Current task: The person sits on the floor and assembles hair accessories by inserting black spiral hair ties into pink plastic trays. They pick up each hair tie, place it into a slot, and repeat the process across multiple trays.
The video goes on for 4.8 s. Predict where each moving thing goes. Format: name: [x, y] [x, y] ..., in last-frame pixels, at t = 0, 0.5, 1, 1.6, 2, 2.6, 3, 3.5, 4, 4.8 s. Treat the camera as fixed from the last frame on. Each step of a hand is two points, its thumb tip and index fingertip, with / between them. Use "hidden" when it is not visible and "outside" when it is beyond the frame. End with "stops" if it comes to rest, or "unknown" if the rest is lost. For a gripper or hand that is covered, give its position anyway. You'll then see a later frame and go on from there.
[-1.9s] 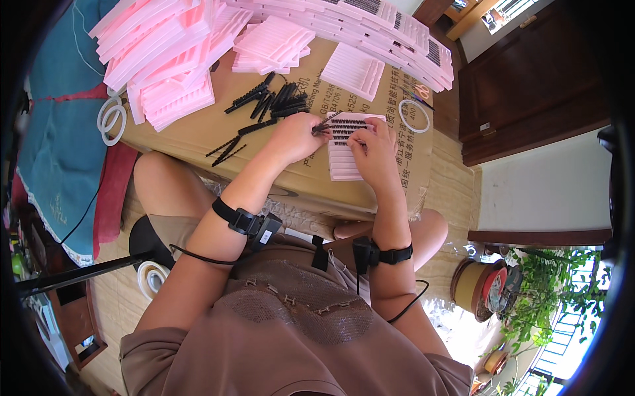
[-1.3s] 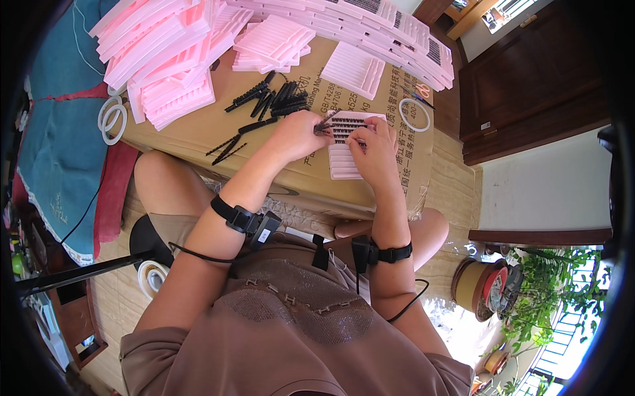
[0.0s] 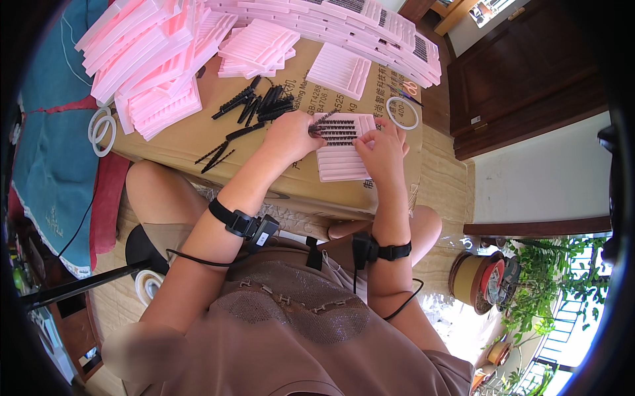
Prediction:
bunch of black lash strips: [317, 126] [316, 126] [310, 124] [306, 127] [301, 113] [308, 122] [305, 128] [307, 130] [307, 131] [314, 129]
left hand: [322, 144]/[312, 134] [322, 143]/[313, 134] [322, 131]/[324, 134] [323, 140]/[324, 134] [322, 111]/[317, 124] [322, 127]/[316, 125] [309, 139]/[310, 134] [307, 139]/[309, 134] [310, 142]/[309, 136] [319, 141]/[310, 135]
right hand: [357, 144]/[362, 144] [363, 149]/[352, 144] [334, 118]/[333, 117] [350, 105]/[342, 109] [325, 128]/[332, 121] [330, 134]/[329, 133] [340, 145]/[343, 142] [331, 144]/[332, 143] [332, 144]/[333, 143] [350, 149]/[356, 146]

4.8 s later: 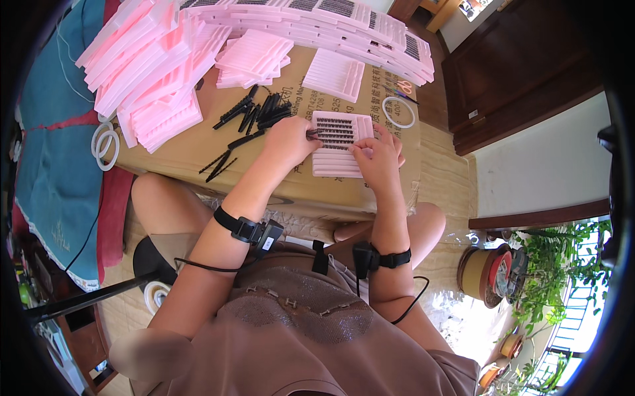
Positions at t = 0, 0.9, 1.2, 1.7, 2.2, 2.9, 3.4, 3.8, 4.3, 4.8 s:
bunch of black lash strips: [314, 134] [311, 134] [301, 126] [312, 124] [319, 134] [288, 119] [303, 138] [303, 138] [313, 138] [311, 138]
left hand: [318, 145]/[309, 140] [317, 145]/[309, 140] [314, 134]/[311, 129] [318, 133]/[325, 130] [323, 124]/[329, 135] [299, 110]/[304, 121] [309, 147]/[308, 142] [308, 149]/[308, 143] [316, 148]/[311, 138] [316, 149]/[309, 141]
right hand: [349, 151]/[356, 148] [365, 152]/[352, 148] [340, 152]/[327, 147] [318, 127]/[323, 128] [327, 128]/[322, 131] [348, 122]/[346, 123] [329, 150]/[331, 149] [329, 150]/[331, 149] [328, 155]/[334, 152] [350, 154]/[355, 154]

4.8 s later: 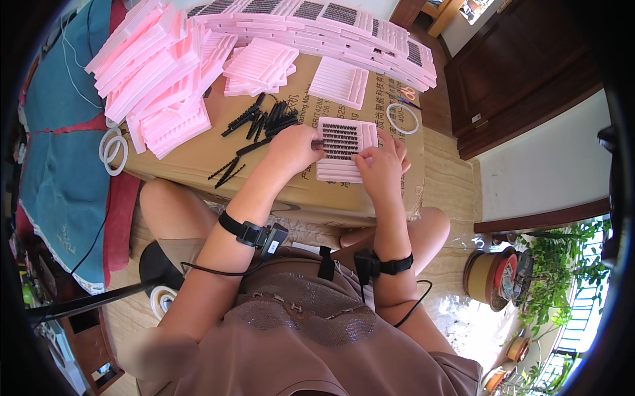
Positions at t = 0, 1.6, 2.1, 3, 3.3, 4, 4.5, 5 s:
bunch of black lash strips: [317, 145] [305, 119] [313, 122] [309, 144] stops
left hand: [322, 156]/[315, 148] [306, 119]/[326, 113] [316, 123]/[320, 130] [311, 154]/[312, 149] [313, 155]/[313, 151] [320, 155]/[310, 148] stops
right hand: [355, 160]/[360, 160] [322, 132]/[323, 128] [326, 130]/[326, 132] [339, 159]/[341, 157] [340, 159]/[341, 158] [349, 165]/[354, 163] [353, 162]/[358, 163] [366, 160]/[366, 159]

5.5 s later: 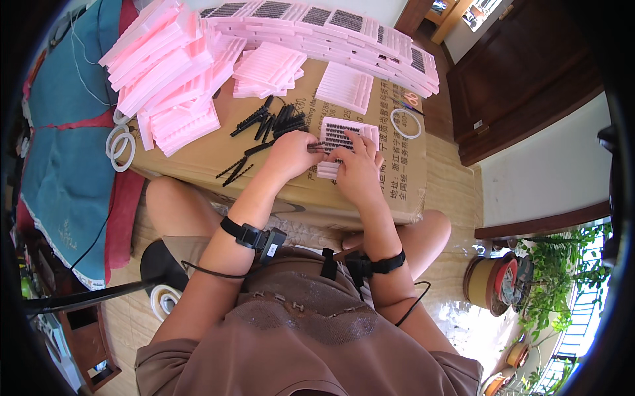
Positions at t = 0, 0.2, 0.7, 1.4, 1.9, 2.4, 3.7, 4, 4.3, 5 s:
bunch of black lash strips: [316, 148] [312, 136] [324, 139] [323, 134] [308, 124] [320, 153] stops
left hand: [324, 157]/[316, 150] [326, 143]/[323, 141] [325, 142]/[330, 146] [329, 133]/[333, 135] [315, 128]/[320, 136] [324, 162]/[324, 158] [332, 164]/[326, 160] stops
right hand: [346, 165]/[334, 161] [354, 157]/[345, 151] [338, 135]/[333, 133] [333, 132]/[327, 128] [363, 126]/[360, 124] [348, 167]/[349, 165] [360, 169]/[365, 167] [362, 169]/[367, 169] [364, 168]/[368, 169] [369, 167]/[357, 165]

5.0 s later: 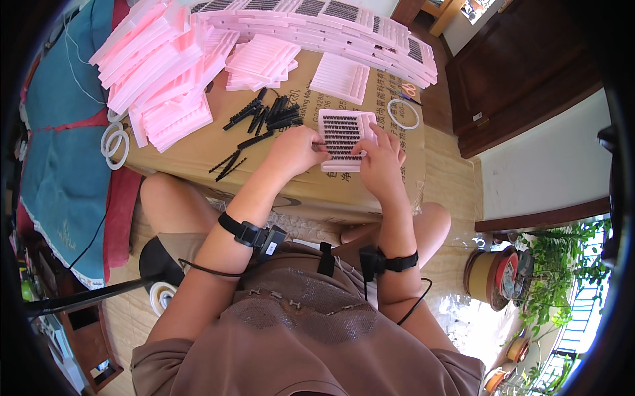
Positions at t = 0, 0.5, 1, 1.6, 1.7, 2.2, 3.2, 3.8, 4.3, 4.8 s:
bunch of black lash strips: [319, 146] [318, 144] [307, 121] [320, 114] [322, 114] [319, 117] [293, 117] [315, 144] stops
left hand: [328, 157]/[320, 152] [326, 158]/[319, 152] [307, 116]/[321, 113] [320, 118]/[335, 115] [321, 120]/[337, 117] [319, 118]/[335, 116] [302, 123]/[307, 129] [315, 154]/[318, 151] [315, 154]/[318, 151] [320, 155]/[318, 148]
right hand: [366, 159]/[354, 157] [358, 162]/[347, 158] [337, 136]/[340, 131] [327, 126]/[324, 129] [328, 126]/[324, 127] [323, 134]/[323, 137] [366, 139]/[368, 134] [343, 160]/[345, 157] stops

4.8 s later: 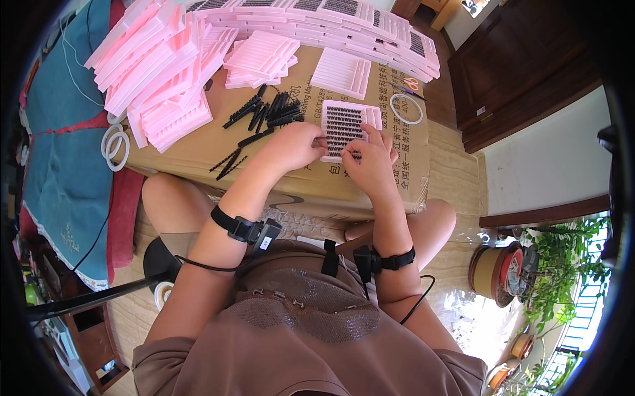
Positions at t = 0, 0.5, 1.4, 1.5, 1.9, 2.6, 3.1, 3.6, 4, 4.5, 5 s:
pink tray with black lash rows: [349, 132] [349, 132] [349, 132] [349, 132] [349, 132] [356, 125] outside outside stops
empty pink slotted tray: [340, 72] [340, 72] [340, 72] [340, 72] [340, 72] [340, 72] [340, 72] [340, 72] [340, 72] [354, 105] [357, 119]
bunch of black lash strips: [319, 142] [321, 140] [318, 139] [317, 140] [316, 141] [297, 128] [294, 127] [297, 131] [293, 123] [287, 109] [302, 120]
left hand: [322, 151]/[320, 144] [323, 151]/[324, 144] [322, 151]/[320, 145] [322, 151]/[319, 145] [321, 152]/[319, 145] [314, 132]/[311, 138] [312, 125]/[310, 135] [316, 130]/[310, 142] [307, 119]/[312, 123] [288, 109]/[302, 116] [292, 98]/[314, 91]
right hand: [346, 154]/[347, 153] [360, 157]/[365, 156] [371, 153]/[371, 155] [385, 153]/[377, 154] [360, 158]/[346, 156] [373, 149]/[372, 144] [299, 2]/outside [292, 10]/[293, 7] [339, 63]/[345, 64] [368, 133]/[369, 124] [536, 187]/[540, 191]

